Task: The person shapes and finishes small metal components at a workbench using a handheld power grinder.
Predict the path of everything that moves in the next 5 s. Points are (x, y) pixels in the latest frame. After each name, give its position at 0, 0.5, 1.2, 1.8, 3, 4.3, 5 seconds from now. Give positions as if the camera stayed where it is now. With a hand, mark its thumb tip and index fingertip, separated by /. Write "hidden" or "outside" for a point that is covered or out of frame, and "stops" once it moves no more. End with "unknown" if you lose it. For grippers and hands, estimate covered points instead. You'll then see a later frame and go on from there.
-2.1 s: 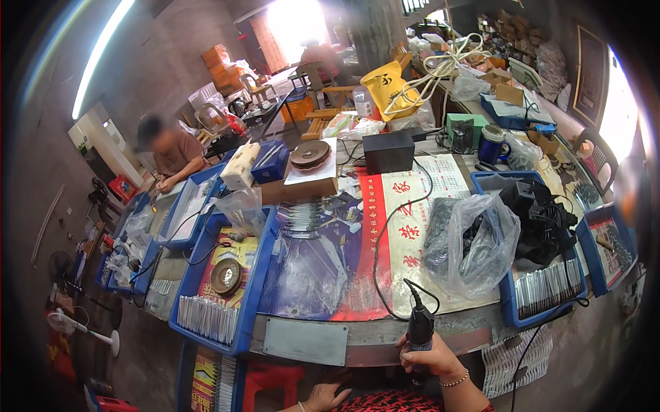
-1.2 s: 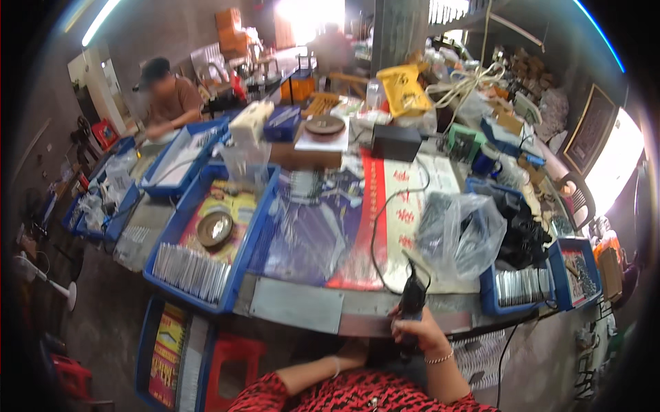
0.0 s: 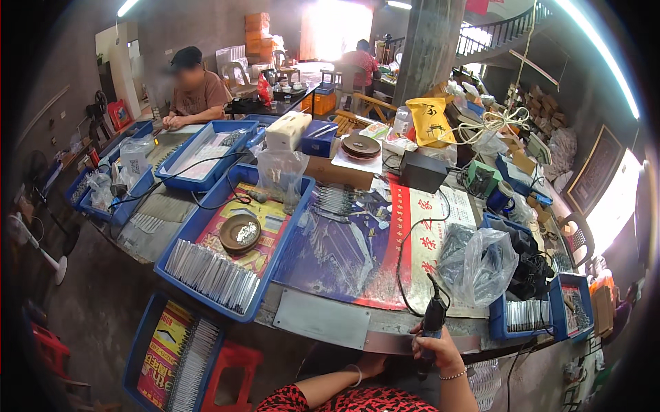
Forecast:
left hand: (391, 359)/(396, 349) (379, 357)/(383, 351) (369, 368)/(368, 365) (343, 350)/(354, 346) (373, 361)/(374, 358) (384, 356)/(384, 358) (377, 378)/(379, 375)

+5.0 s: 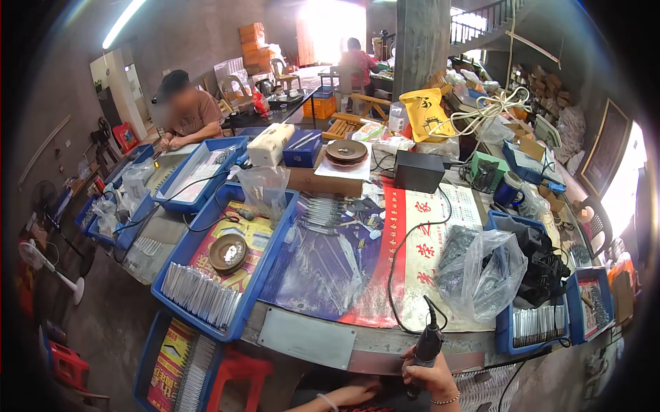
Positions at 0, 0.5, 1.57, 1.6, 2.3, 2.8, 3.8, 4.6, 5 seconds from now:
black and blue handheld power tool: (425, 354) (424, 353) (425, 358) (424, 360) (433, 364) (428, 363) (422, 359) (434, 347) (448, 329)
slim metal component: (321, 229) (321, 229) (321, 229) (321, 229) (321, 229) (320, 225) (336, 269) (348, 354) (354, 356)
left hand: (375, 393)/(379, 389) outside (350, 379)/(354, 367) (351, 370)/(355, 357) (331, 292)/(331, 285) (327, 242)/(328, 230) (345, 275)/(338, 264) (343, 359)/(347, 354) (354, 361)/(359, 356)
right hand: (409, 370)/(406, 357) (407, 367)/(406, 355) (409, 371)/(407, 359) (408, 373)/(406, 360) (413, 383)/(410, 364) (410, 382)/(406, 367) (406, 376)/(404, 363) (417, 361)/(415, 348) (434, 342)/(427, 327)

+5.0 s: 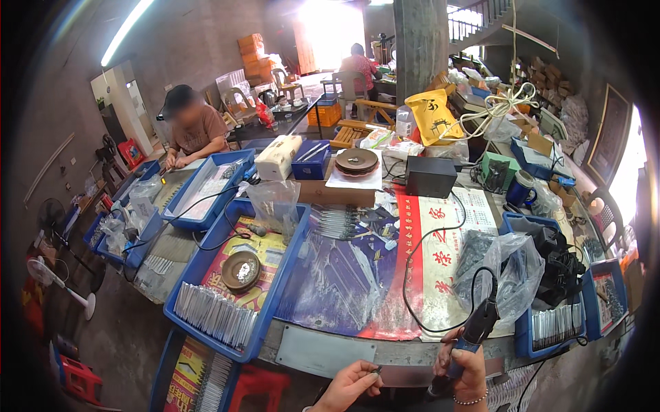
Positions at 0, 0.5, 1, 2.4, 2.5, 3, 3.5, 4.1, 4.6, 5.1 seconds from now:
black and blue handheld power tool: (469, 340) (468, 341) (457, 322) (434, 295) (436, 307) (456, 345) (467, 359) (492, 353) (503, 353) (505, 352)
slim metal component: (374, 371) (379, 382) (376, 371) (375, 371) (374, 366) (387, 364) (394, 369) (391, 369) (392, 367) (394, 358)
left hand: (375, 376)/(379, 370) (377, 384)/(382, 379) (373, 376)/(378, 370) (373, 377)/(379, 373) (369, 369)/(376, 364) (383, 343)/(403, 345) (390, 349)/(405, 355) (387, 356)/(394, 355) (384, 353)/(398, 352) (382, 350)/(399, 353)
right hand: (456, 354)/(448, 339) (455, 348)/(453, 330) (467, 306)/(462, 282) (431, 278)/(432, 265) (448, 288)/(436, 283) (493, 350)/(472, 312) (506, 370)/(485, 326) (494, 364)/(508, 327) (496, 358)/(506, 326) (496, 354)/(509, 325)

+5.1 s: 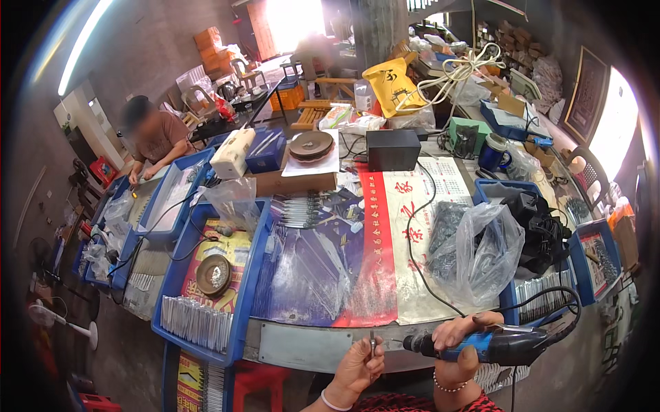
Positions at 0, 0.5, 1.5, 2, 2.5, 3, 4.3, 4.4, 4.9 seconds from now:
black and blue handheld power tool: (480, 345) (483, 358) (446, 365) (448, 365) (440, 366) (455, 376) (459, 382) (456, 379) (435, 362)
slim metal component: (372, 347) (375, 358) (382, 359) (384, 359) (385, 359) (373, 359) (368, 387) (368, 385) (367, 379)
left hand: (358, 340)/(377, 341) (373, 349)/(372, 356) (370, 342)/(392, 349) unknown
right hand: (468, 350)/(484, 314) (476, 367)/(489, 324) (480, 386)/(460, 337) (480, 389)/(464, 340) (471, 392)/(455, 343) (482, 401)/(479, 348) (471, 394)/(482, 347) (467, 390)/(471, 346) (428, 367)/(429, 334)

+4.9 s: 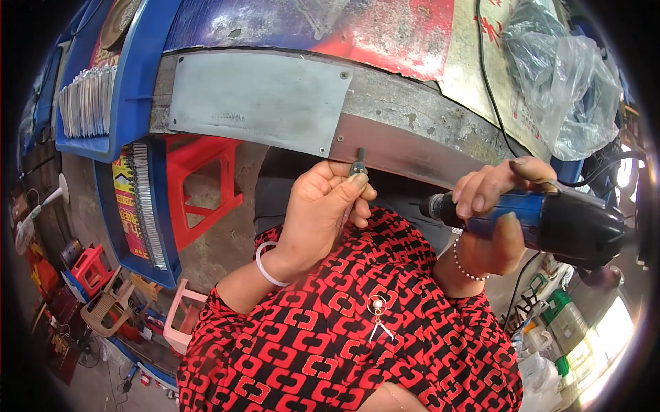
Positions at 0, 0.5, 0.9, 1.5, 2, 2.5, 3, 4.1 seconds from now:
black and blue handheld power tool: (521, 217) (480, 197) (432, 143) (408, 156) (521, 240) (454, 261) (422, 265) (456, 279)
slim metal component: (357, 171) (361, 165) (362, 162) (362, 161) (362, 165) (367, 165) stops
left hand: (357, 176)/(360, 174) (359, 171)/(367, 176) (365, 169)/(381, 187) (350, 159)/(372, 188) (365, 171)/(381, 187) (371, 174)/(380, 189) (372, 176)/(383, 192) (375, 170)/(372, 200)
right hand: (511, 224)/(522, 149) (407, 204)/(431, 148) (386, 176)/(389, 135) (374, 180)/(384, 138) (485, 312)/(563, 186) (422, 359)/(528, 259) (388, 331)/(464, 283) (412, 352)/(523, 268)

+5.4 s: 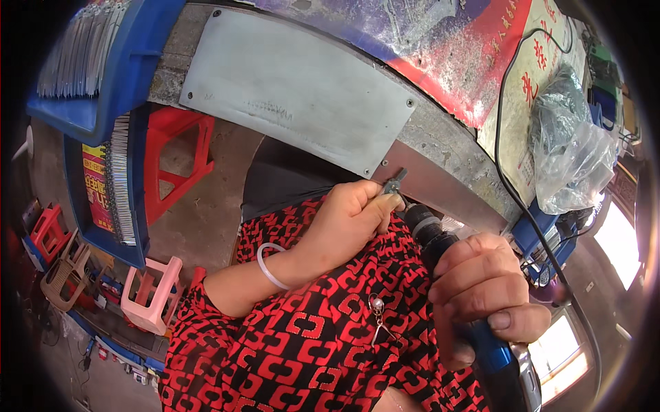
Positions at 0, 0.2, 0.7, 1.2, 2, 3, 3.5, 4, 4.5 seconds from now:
black and blue handheld power tool: (480, 324) (489, 319) (522, 294) (497, 212) (491, 220) (480, 209) (482, 203) (465, 204) (496, 233)
slim metal component: (393, 185) (394, 187) (391, 183) (412, 211) (430, 223) (417, 213) (405, 212) (392, 191) (101, 172)
left hand: (397, 196)/(389, 219) (398, 198)/(390, 223) (394, 195)/(396, 213) (418, 214)/(414, 197) (421, 219)/(410, 227) (416, 215)/(411, 216) (415, 211)/(419, 189) (383, 201)/(388, 186) (102, 173)/(104, 165)
right hand: (447, 357)/(503, 320) (450, 363)/(511, 315) (509, 343)/(568, 271) (466, 233)/(458, 178) (471, 235)/(455, 191) (471, 217)/(448, 171) (472, 211)/(449, 171) (457, 206)/(443, 156) (494, 241)/(494, 159)

